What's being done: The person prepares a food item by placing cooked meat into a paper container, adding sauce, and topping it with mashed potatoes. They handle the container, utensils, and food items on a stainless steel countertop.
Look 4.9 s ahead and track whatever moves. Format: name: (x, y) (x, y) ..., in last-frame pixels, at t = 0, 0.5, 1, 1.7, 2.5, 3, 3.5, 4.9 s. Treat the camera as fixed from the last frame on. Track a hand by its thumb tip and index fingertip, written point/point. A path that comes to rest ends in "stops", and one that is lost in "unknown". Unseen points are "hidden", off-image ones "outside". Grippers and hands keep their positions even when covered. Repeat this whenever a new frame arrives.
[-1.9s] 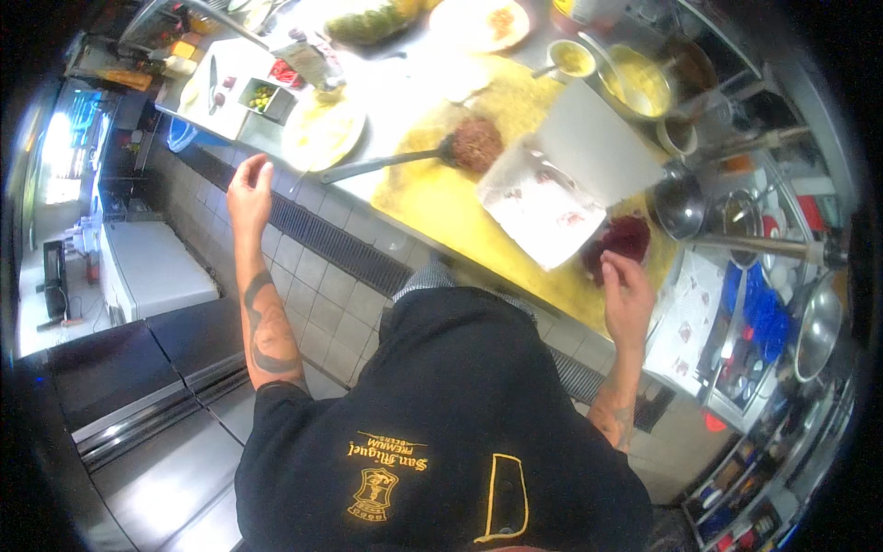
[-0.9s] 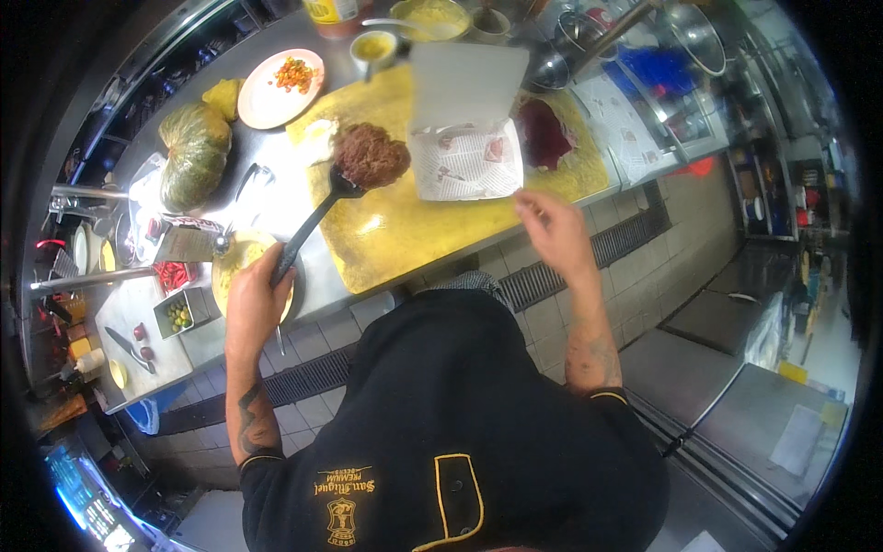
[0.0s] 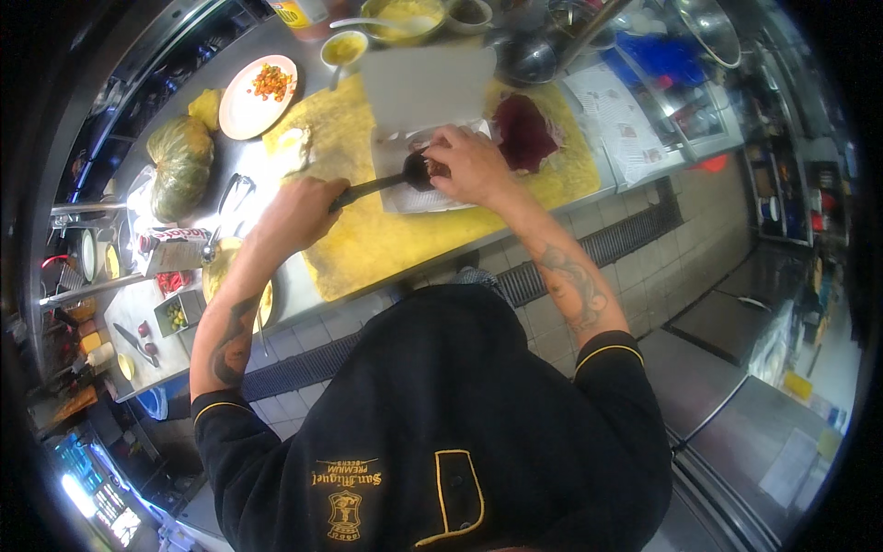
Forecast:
black slotted spatula: (386, 182) (314, 216) (335, 216) (323, 203) (321, 218) stops
left hand: (334, 207)/(342, 191) (257, 289)/(253, 259) (330, 286)/(316, 272) (330, 243)/(311, 232) (424, 234)/(408, 232) (416, 235)/(401, 232) (415, 230)/(401, 228) (411, 215)/(405, 199)
right hand: (438, 178)/(431, 159) (472, 158)/(472, 132) (465, 216)/(462, 197) outside outside outside outside outside

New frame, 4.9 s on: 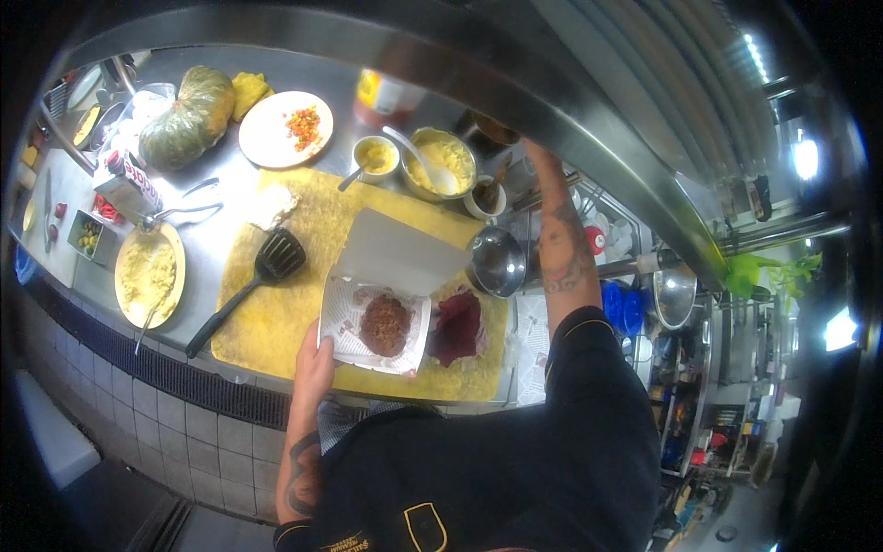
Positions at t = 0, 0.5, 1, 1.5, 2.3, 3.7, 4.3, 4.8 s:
white paper takeout box: (386, 297) (367, 293) stops
metal ladle: (497, 132) hidden hidden hidden (498, 125) (388, 319) (378, 324) (375, 325)
left hand: (326, 339)/(329, 319) (322, 330)/(327, 316) (317, 328)/(329, 316) (316, 327)/(327, 313) (314, 323)/(334, 315) (314, 355)/(303, 329) (315, 359)/(304, 328) (324, 353)/(314, 323)
right hand: (538, 109)/(525, 116) (529, 111)/(517, 117) (551, 114)/(538, 118) (555, 118)/(542, 120) (583, 137)/(569, 136) (496, 349)/(476, 344) (453, 374)/(448, 364) (430, 415)/(420, 399)

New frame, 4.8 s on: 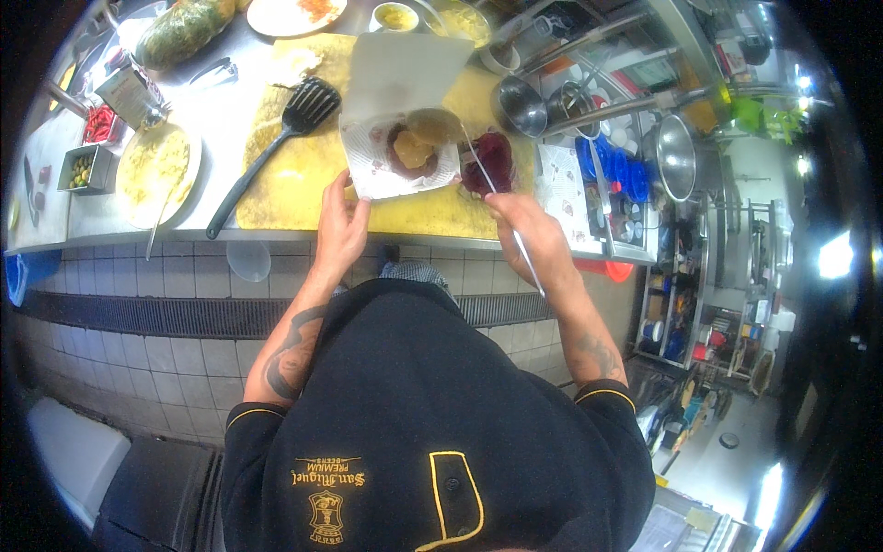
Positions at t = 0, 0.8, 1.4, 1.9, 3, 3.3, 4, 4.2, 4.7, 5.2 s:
metal ladle: (437, 128) (437, 142) (440, 147) (454, 127) (488, 17) (492, 3) (498, 1) (499, 0) (499, 6) (521, 31)
left hand: (363, 198)/(349, 171) (355, 199)/(344, 178) (354, 199)/(343, 180) (353, 199)/(341, 178) (327, 270)/(306, 255) (322, 286)/(302, 274) (304, 279)/(289, 268) (298, 275)/(285, 264) (286, 271)/(275, 260) (291, 230)/(285, 213)
right hand: (498, 221)/(492, 196) (484, 250)/(482, 224) (490, 249)/(487, 227) (558, 212)/(535, 203) outside outside outside outside (565, 1)/(553, 6) (626, 80)/(611, 76)

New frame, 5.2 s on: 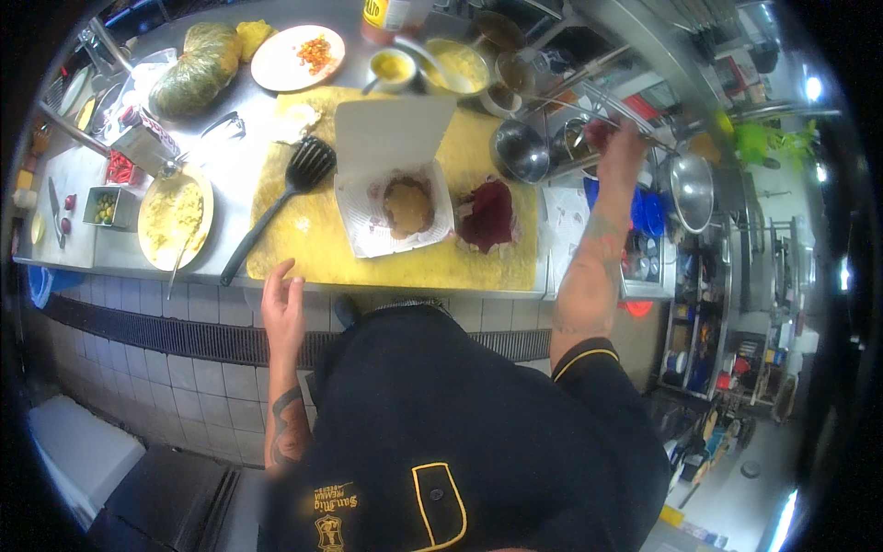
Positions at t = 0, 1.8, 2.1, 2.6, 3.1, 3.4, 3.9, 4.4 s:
metal ladle: (516, 73) (453, 181) (507, 46) (500, 36) (449, 6) hidden hidden hidden
fried egg: (295, 121) (295, 121) (295, 121) (295, 121) (309, 131) (304, 127) (322, 135) (309, 132)
left hand: (297, 281)/(292, 264) (318, 265)/(316, 245) (320, 252)/(315, 233) (262, 149)/(256, 146) (282, 137)/(282, 142) (286, 133)/(287, 139) stops
right hand: (625, 117)/(610, 114) (567, 249)/(551, 242) (598, 113)/(584, 107) (525, 34)/(522, 39) (528, 72)/(527, 72) (316, 113)/(326, 106) (348, 129)/(349, 131) (320, 111)/(319, 116)

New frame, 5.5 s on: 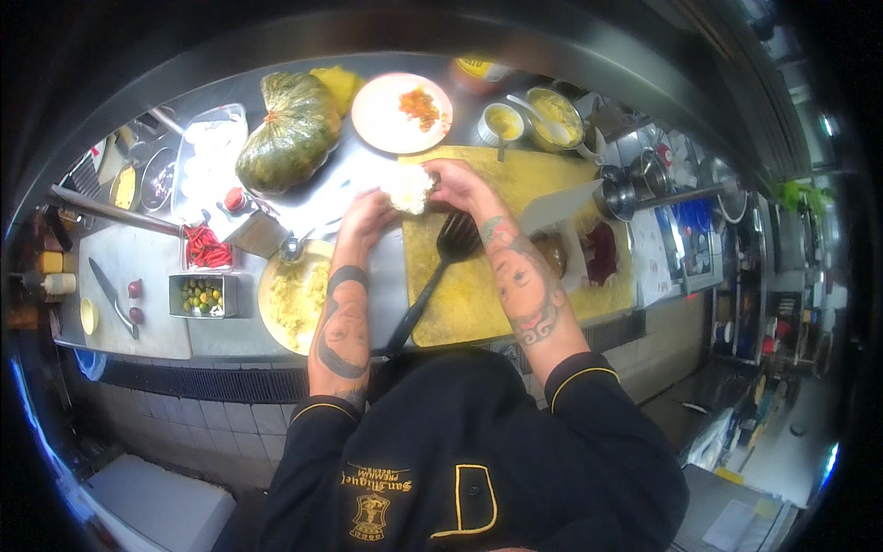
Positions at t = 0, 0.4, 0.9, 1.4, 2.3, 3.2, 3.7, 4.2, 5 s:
white paper takeout box: (556, 232) (556, 232) (556, 232) (556, 232) (542, 234) (542, 247) stops
fried egg: (408, 188) (431, 234) (543, 265) (544, 255) stops
left hand: (389, 194)/(391, 184) (406, 234)/(408, 218) (528, 262)/(527, 249) (523, 245)/(519, 234) (545, 316)/(547, 298) (548, 296)/(533, 255) (586, 253)/(585, 234) (595, 262)/(592, 253) (370, 132)/(368, 138)
right hand: (424, 165)/(412, 167) (452, 212)/(441, 207) (559, 257)/(548, 251) (582, 244)/(577, 232) (563, 295)/(560, 290) (520, 284)/(507, 263) (588, 270)/(586, 252) (590, 257)/(587, 247) (614, 325)/(614, 319)

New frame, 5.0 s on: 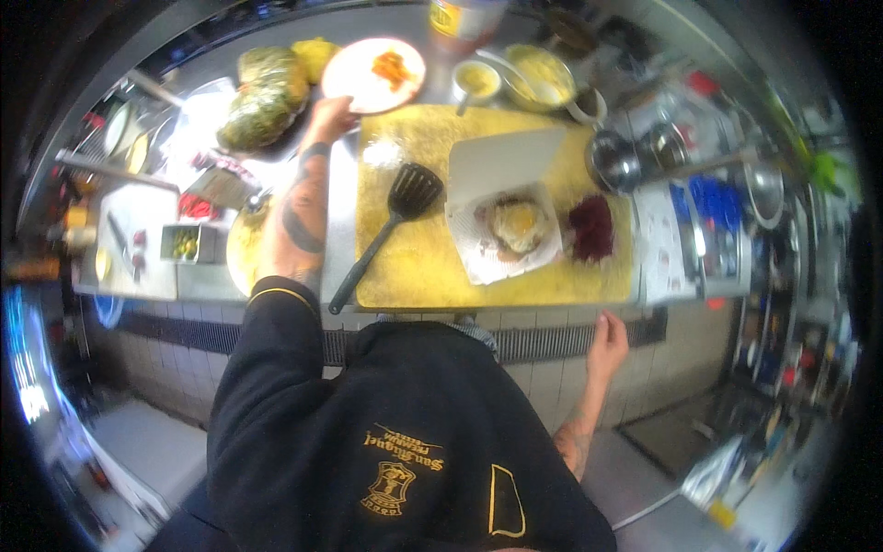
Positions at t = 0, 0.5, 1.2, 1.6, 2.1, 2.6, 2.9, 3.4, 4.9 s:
metal portion scoop: (286, 174) (286, 174) (286, 174) (295, 178) (317, 204) (306, 255) (263, 268) (274, 243) (272, 257)
metal fork: (280, 295) (280, 295) (280, 295) (280, 295) (284, 295) (230, 294) (218, 287) (193, 283) (204, 274)
left hand: (349, 96)/(352, 102) (263, 185)/(263, 160) (251, 313)/(249, 308) (265, 293)/(274, 284) (290, 315)/(304, 321) (230, 319)/(248, 321) (211, 305)/(227, 305) (175, 302)/(189, 304) (195, 301)/(204, 294)
right hand: (603, 319)/(604, 312) (493, 336)/(494, 329) (360, 293)/(363, 287) (323, 159)/(305, 146) (342, 240)/(359, 226) (328, 294)/(338, 258) (300, 294)/(279, 261) (298, 268)/(296, 233) (306, 277)/(290, 248)

